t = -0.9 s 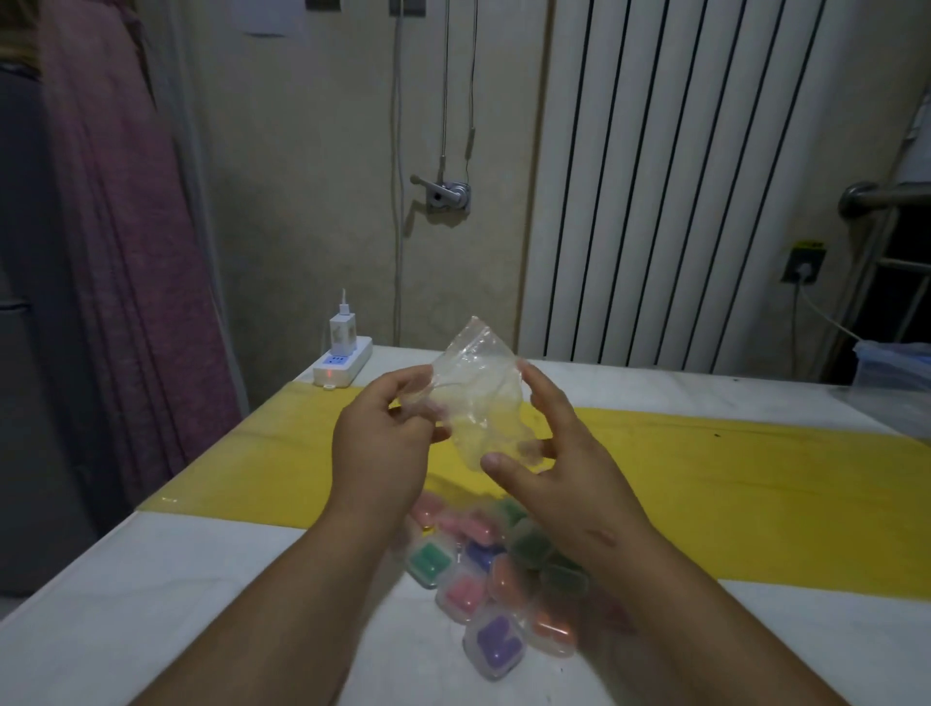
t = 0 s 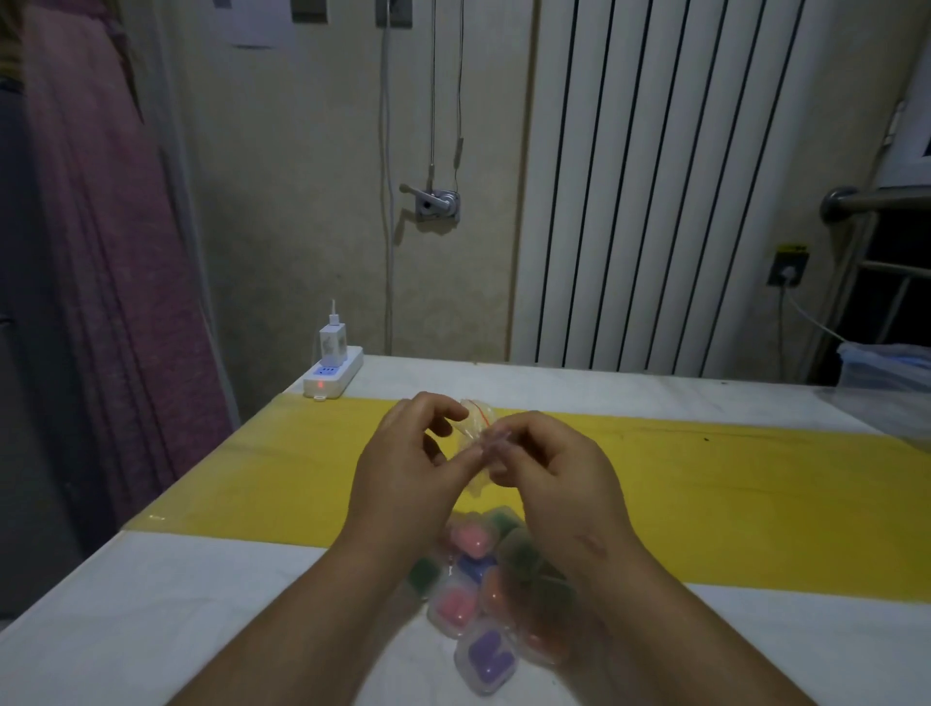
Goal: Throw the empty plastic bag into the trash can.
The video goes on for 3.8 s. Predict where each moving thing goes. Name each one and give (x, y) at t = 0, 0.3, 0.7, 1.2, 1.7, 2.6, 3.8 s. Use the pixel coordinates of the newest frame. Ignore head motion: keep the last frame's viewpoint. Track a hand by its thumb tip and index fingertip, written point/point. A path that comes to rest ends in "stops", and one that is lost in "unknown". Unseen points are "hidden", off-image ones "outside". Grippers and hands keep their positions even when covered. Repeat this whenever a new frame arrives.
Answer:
small clear plastic bag: (477, 429) (498, 439) (491, 436) (476, 435) (327, 474) outside outside
left hand: (496, 437)/(471, 414) (483, 459)/(495, 416) (484, 462)/(491, 408) (448, 438)/(466, 434) (305, 478)/(322, 475) outside outside
right hand: (498, 437)/(479, 439) (513, 422)/(510, 422) (519, 422)/(494, 428) (528, 431)/(511, 425) (435, 445)/(423, 432) outside outside

